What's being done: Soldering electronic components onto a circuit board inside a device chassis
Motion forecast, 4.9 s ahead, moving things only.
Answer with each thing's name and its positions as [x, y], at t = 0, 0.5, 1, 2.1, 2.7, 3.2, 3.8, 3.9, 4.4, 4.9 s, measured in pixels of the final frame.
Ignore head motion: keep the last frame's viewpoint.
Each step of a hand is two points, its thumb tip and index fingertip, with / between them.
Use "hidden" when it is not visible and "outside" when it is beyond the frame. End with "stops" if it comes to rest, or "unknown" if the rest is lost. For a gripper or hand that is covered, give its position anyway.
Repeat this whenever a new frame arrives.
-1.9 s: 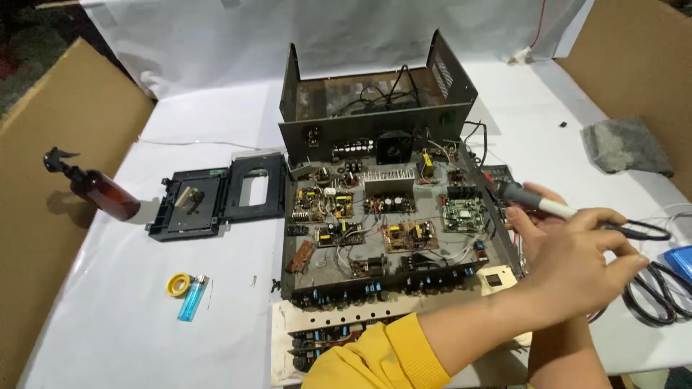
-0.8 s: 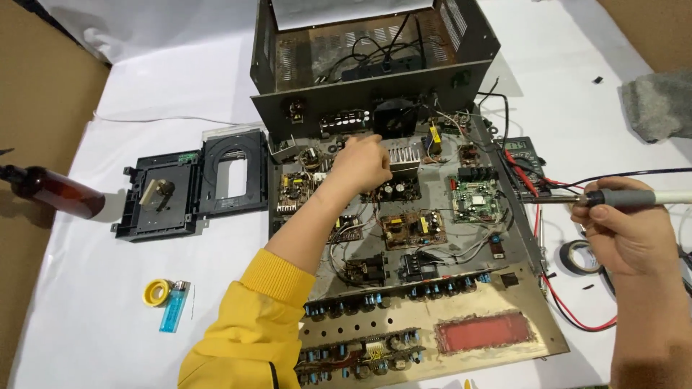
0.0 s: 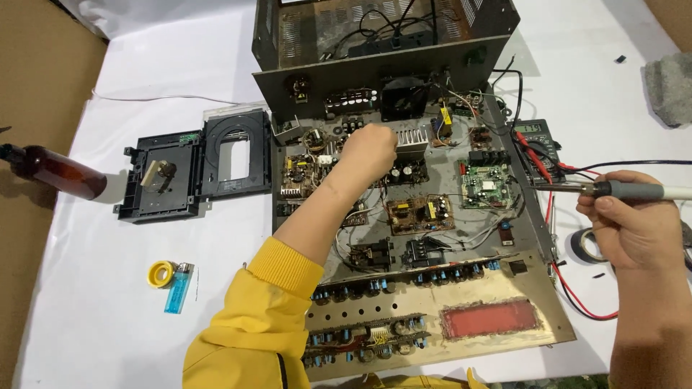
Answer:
grey and white soldering iron: [661, 192] [653, 199] [671, 226] [626, 186] [570, 173] [576, 170] [609, 158] [606, 151] [629, 172] [581, 154]
short piece of solder wire: hidden [412, 168] [403, 202] hidden [467, 173] hidden hidden hidden hidden [457, 149]
left hand: [374, 152]/[379, 163] [399, 172]/[395, 178] [392, 200]/[385, 218] [421, 191]/[406, 196] [449, 175]/[438, 182] [436, 179]/[424, 190] [414, 181]/[401, 184] [419, 172]/[407, 172] [423, 170]/[415, 172] [449, 154]/[445, 156]
right hand: [596, 203]/[610, 178] [604, 188]/[582, 171] [633, 214]/[603, 210] [554, 170]/[564, 156] [511, 156]/[527, 139] [493, 149]/[518, 138] [528, 139]/[552, 124] [534, 128]/[550, 122] [595, 153]/[573, 164] [526, 143]/[535, 129]

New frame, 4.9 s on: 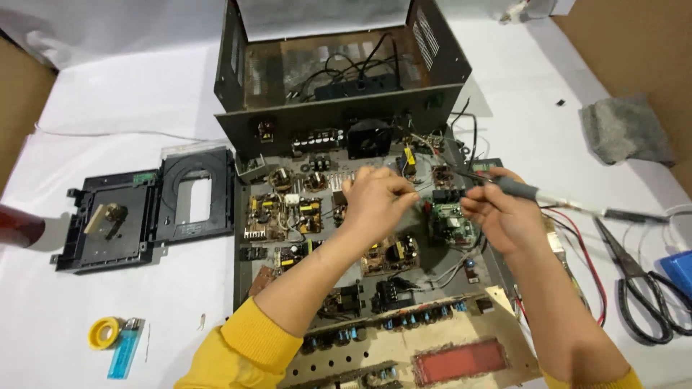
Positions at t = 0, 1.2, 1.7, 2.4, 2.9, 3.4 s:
grey and white soldering iron: [537, 194] [562, 190] [565, 187] [555, 187] [547, 200] [552, 210]
short piece of solder wire: [425, 192] [428, 211] hidden hidden hidden hidden
left hand: [417, 197]/[413, 199] [423, 213]/[418, 216] outside unknown
right hand: [488, 184]/[495, 170] [493, 171]/[516, 160] [506, 176]/[519, 174] [520, 180]/[505, 176] [506, 190]/[501, 187] [518, 196]/[499, 187]

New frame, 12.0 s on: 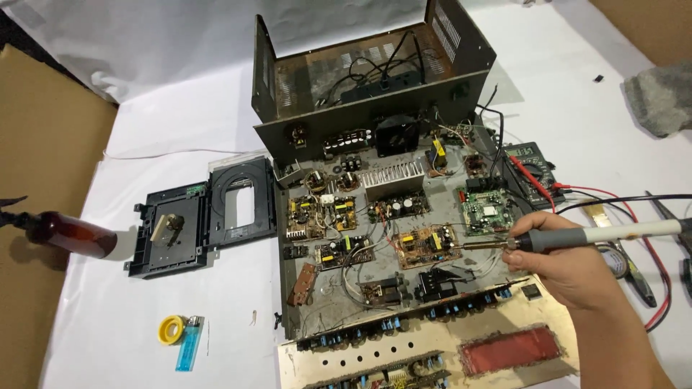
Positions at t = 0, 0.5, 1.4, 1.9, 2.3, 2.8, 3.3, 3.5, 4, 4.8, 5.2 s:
grey and white soldering iron: [586, 236] [585, 228] [551, 225] [619, 181] [634, 148] [561, 133] [568, 145] [578, 145] [600, 153] [579, 158] [562, 165]
short piece of solder wire: hidden hidden [484, 225] [442, 186] [457, 144] [508, 132] [510, 155] [513, 157] [459, 163] [466, 185] [472, 191]
right hand: [509, 256]/[515, 235] [507, 248]/[516, 227] [475, 235]/[488, 212] [554, 190]/[571, 172] [594, 151]/[592, 157] [519, 131]/[517, 127] [523, 135]/[526, 146] [541, 132]/[545, 145] [609, 124]/[569, 147] [548, 164]/[553, 161] [531, 175]/[545, 167]

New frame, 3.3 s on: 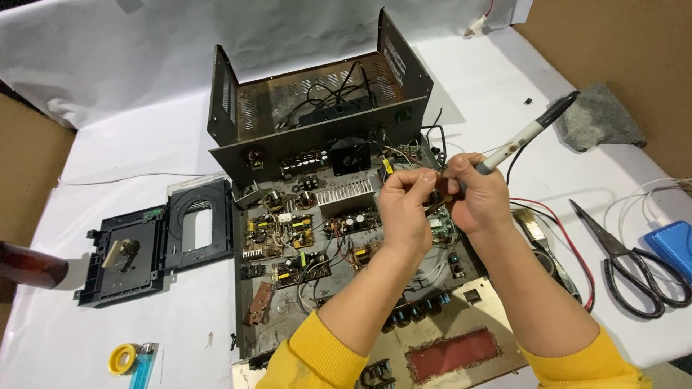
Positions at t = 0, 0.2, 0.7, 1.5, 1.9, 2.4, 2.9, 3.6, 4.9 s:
grey and white soldering iron: [489, 164] [495, 164] [519, 170] [506, 174] [492, 181] [483, 186] [480, 188] [479, 189] [484, 185]
short piece of solder wire: [441, 174] [439, 176] [399, 181] [410, 202] [416, 207] [417, 208] stops
left hand: [431, 171]/[423, 178] [426, 172]/[420, 180] [388, 179]/[381, 188] [401, 199]/[393, 207] [404, 206]/[399, 212] [404, 208]/[396, 214] [405, 210]/[399, 216] stops
right hand: [452, 156]/[456, 165] [466, 153]/[470, 164] [525, 145]/[495, 165] [481, 181]/[486, 178] [467, 190]/[479, 183] [461, 194]/[472, 190] [457, 196]/[468, 193] [457, 198]/[467, 194] [462, 193]/[472, 188]

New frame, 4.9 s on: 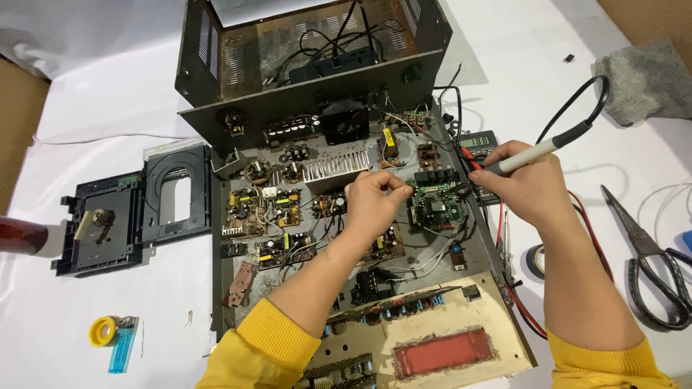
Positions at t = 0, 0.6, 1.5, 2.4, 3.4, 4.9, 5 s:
grey and white soldering iron: [502, 166] [499, 168] [504, 168] [517, 171] [493, 182] [489, 168] [488, 170]
short piece of solder wire: [425, 191] [425, 191] [426, 192] [423, 194] [433, 202] [409, 184] [409, 184]
left hand: [411, 189]/[404, 196] [413, 190]/[407, 196] [415, 192]/[408, 198] [411, 193]/[407, 200] [425, 201]/[418, 207] [391, 183]/[392, 189] [390, 184]/[392, 189]
right hand: [474, 174]/[488, 169] [472, 175]/[486, 171] [476, 174]/[490, 173] [491, 179]/[498, 179] [476, 187]/[482, 187] [471, 169]/[480, 161] [469, 172]/[478, 163]

